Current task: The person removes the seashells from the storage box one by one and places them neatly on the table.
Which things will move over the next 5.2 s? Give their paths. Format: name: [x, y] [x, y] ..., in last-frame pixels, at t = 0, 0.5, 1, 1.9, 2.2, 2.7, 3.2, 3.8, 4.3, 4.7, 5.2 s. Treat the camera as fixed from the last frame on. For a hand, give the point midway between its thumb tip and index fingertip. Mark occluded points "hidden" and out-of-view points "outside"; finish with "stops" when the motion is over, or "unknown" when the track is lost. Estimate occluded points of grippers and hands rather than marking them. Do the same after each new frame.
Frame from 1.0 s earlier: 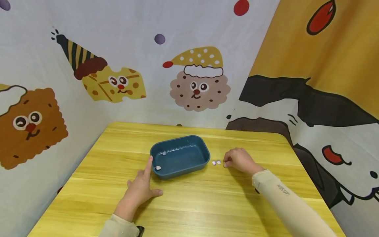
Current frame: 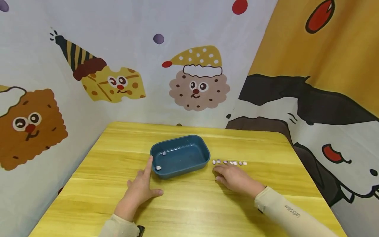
small white seashell: [158, 168] [158, 168] [158, 168] [171, 161] [175, 158] [253, 157] [251, 163] stops
right hand: [217, 174] [215, 170] [162, 166] [166, 169] [175, 158] [253, 155] [253, 164] [252, 164] [225, 140] [167, 154] [164, 154]

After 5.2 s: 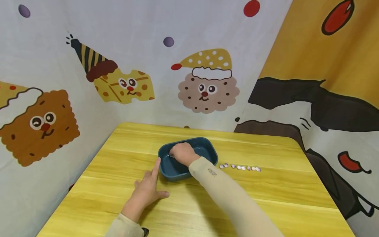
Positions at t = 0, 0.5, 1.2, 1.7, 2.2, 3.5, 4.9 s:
small purple-gray seashell: hidden hidden hidden [177, 158] [207, 153] [265, 170] [263, 170]
right hand: [171, 156] [172, 161] [171, 160] [175, 158] [207, 154] [268, 171] [266, 170]

